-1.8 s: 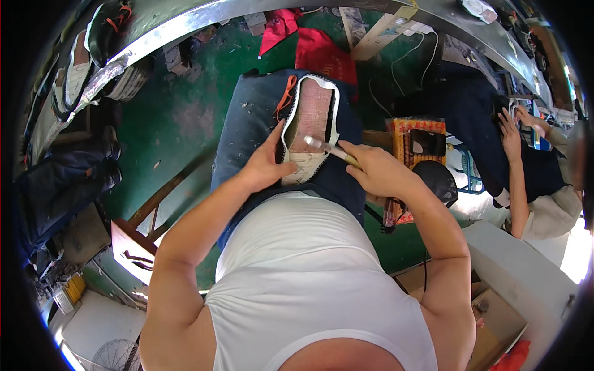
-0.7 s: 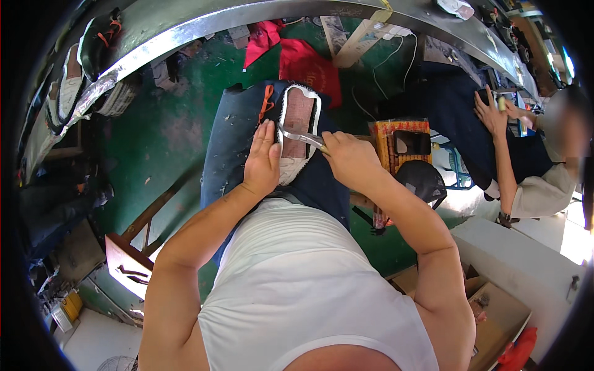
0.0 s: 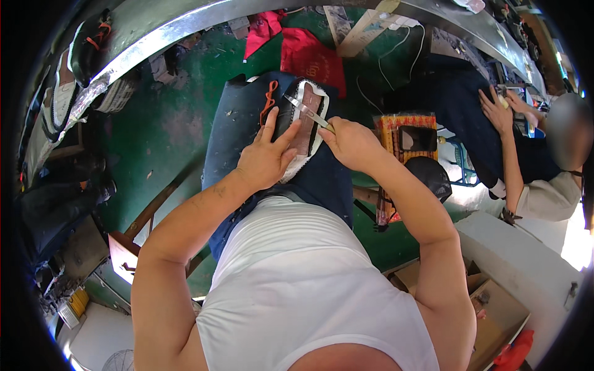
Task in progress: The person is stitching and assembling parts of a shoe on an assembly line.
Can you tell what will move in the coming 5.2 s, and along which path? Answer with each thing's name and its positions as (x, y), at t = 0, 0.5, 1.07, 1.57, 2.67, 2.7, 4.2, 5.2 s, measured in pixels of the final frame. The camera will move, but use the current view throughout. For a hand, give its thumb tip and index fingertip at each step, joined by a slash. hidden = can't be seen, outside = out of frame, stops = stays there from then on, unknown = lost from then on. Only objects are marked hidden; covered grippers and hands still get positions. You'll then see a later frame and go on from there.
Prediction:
metal lasting pliers with yellow handles: (316, 118) (312, 161) (349, 148) (318, 155) (303, 149) (302, 149) (312, 133) (316, 154)
black shoe with orange laces: (302, 128) (296, 130) (283, 131) (290, 136) stops
left hand: (291, 152)/(296, 121) (286, 179)/(268, 134) (304, 97)/(286, 67) (269, 138)/(270, 133) (274, 124)/(277, 111) (278, 124)/(278, 110) (290, 136)/(268, 109) (289, 168)/(269, 127)
right hand: (322, 132)/(334, 134) (319, 175)/(328, 171) (343, 168)/(341, 161) (328, 179)/(327, 172) (307, 166)/(311, 160) (303, 167)/(307, 161) (318, 146)/(329, 154) (326, 173)/(330, 171)

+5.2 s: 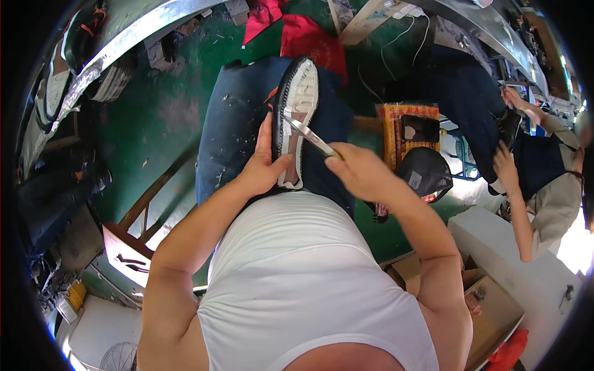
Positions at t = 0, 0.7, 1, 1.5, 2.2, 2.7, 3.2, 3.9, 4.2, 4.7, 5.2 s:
metal lasting pliers with yellow handles: (317, 141) outside outside outside outside outside outside outside outside outside outside
black shoe with orange laces: (294, 122) (292, 114) (272, 109) (276, 115) (274, 113) (237, 88) hidden outside outside outside outside
black shoe with brown laces: hidden hidden hidden hidden hidden hidden hidden hidden hidden outside (307, 118)
left hand: (288, 155)/(268, 113) (277, 72)/(280, 77) (255, 79)/(272, 83) (262, 82)/(278, 89) (262, 82)/(276, 87) (200, 62)/(236, 61) outside unknown
right hand: (328, 161)/(331, 160) outside (318, 73)/(321, 64) (309, 76)/(303, 87) (289, 106)/(288, 98) (293, 159)/(303, 96) unknown

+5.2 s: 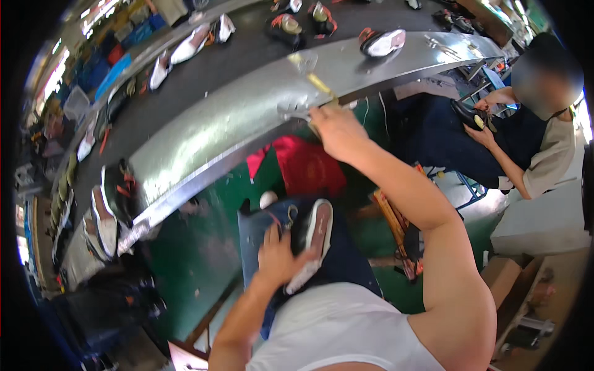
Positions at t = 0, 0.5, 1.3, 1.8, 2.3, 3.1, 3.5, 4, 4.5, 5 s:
metal lasting pliers with yellow handles: (311, 115) (328, 235) (294, 227) (313, 247) (362, 315) (331, 252) (328, 219) (325, 249) (325, 255) (322, 256)
black shoe with brown laces: (309, 243) (292, 247) (279, 253) (282, 257) (300, 295) (298, 270) (290, 243) (293, 243) (302, 244) (300, 237)
left hand: (311, 254)/(284, 224) (284, 221)/(267, 189) (264, 225)/(255, 209) (272, 229)/(262, 211) (323, 323)/(324, 319) (318, 290)/(310, 271) (278, 219)/(269, 204) (282, 243)/(271, 226) (310, 270)/(283, 238) (282, 241)/(281, 231)
right hand: (321, 127)/(319, 115) (339, 255)/(336, 250) (304, 234)/(302, 225) (330, 256)/(325, 247) (334, 321)/(332, 297) (320, 277)/(319, 253) (327, 235)/(330, 230) (336, 257)/(343, 250) (345, 254)/(332, 237) (341, 261)/(336, 249)

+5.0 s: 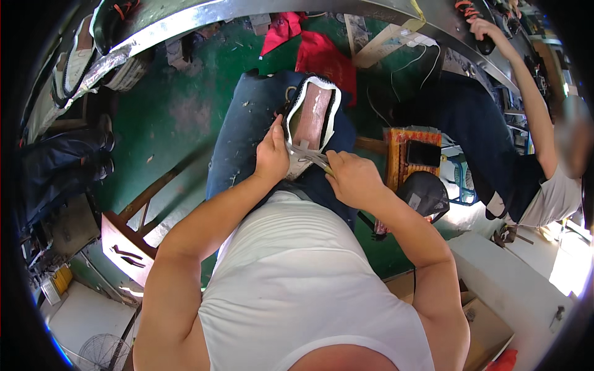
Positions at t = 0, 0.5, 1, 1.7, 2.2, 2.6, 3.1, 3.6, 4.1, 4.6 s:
metal lasting pliers with yellow handles: (317, 160) (331, 142) (327, 113) (358, 147) (351, 149) (333, 153) (324, 155) (323, 139) (331, 110) (322, 132)
left hand: (278, 125)/(278, 115) (300, 145)/(303, 119) (302, 150)/(309, 118) (278, 161)/(283, 114) (316, 113)/(302, 87) (294, 156)/(287, 137) (295, 134)/(288, 109) (298, 135)/(295, 104) (302, 138)/(314, 117) (296, 153)/(273, 111)
right hand: (332, 177)/(333, 161) (345, 162)/(346, 148) (330, 128)/(343, 132) (351, 164)/(347, 168) (346, 173)/(344, 166) (342, 173)/(341, 157) (324, 177)/(327, 170) (318, 162)/(319, 164) (337, 123)/(338, 135) (326, 148)/(334, 148)

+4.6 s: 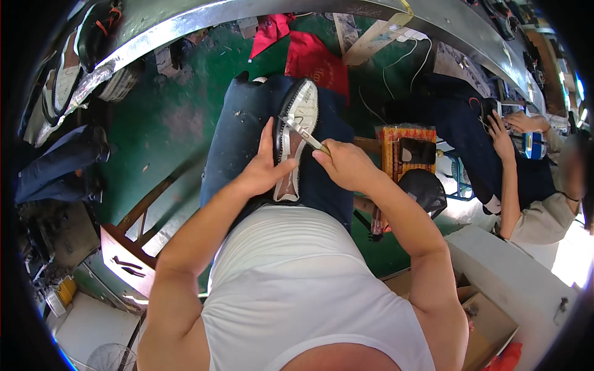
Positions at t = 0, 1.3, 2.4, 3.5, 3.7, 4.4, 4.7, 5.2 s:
metal lasting pliers with yellow handles: (309, 138) (375, 11) stops
black shoe with brown laces: (294, 139) (279, 134) (278, 132) stops
left hand: (286, 158)/(261, 117) (262, 103)/(279, 114) (266, 129)/(267, 112) (256, 127)/(263, 121) (240, 148)/(247, 159) (271, 139)/(279, 125) (268, 142)/(285, 132) (273, 133)/(272, 129)
right hand: (315, 153)/(325, 152) (286, 156)/(295, 174) (296, 114)/(289, 117) (297, 104)/(286, 115) (337, 139)/(330, 145) (279, 138)/(279, 145) (284, 145)/(284, 147) (290, 136)/(292, 138)

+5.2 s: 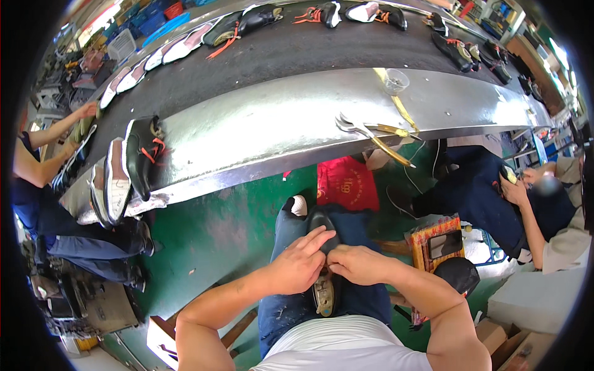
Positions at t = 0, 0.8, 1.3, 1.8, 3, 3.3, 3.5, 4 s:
black shoe with brown laces: (322, 260) (334, 267) (330, 65) (335, 47) stops
black shoe with white edge and pink insole: (188, 43) (188, 43) (188, 43) (188, 43) (188, 43) (188, 43) (188, 43) (208, 51)
left hand: (319, 266)/(318, 264) (272, 273)/(270, 258) (178, 136)/(166, 120) (204, 73)/(190, 74) (203, 32)/(195, 24) (222, 23)/(219, 31) (194, 40)/(169, 36) (209, 51)/(208, 60)
right hand: (333, 267)/(334, 267) (350, 282)/(342, 246) (332, 51)/(331, 51) (339, 95)/(341, 66) (356, 152)/(358, 125) (354, 155)/(361, 132) (353, 160)/(361, 134) (349, 158)/(351, 126)

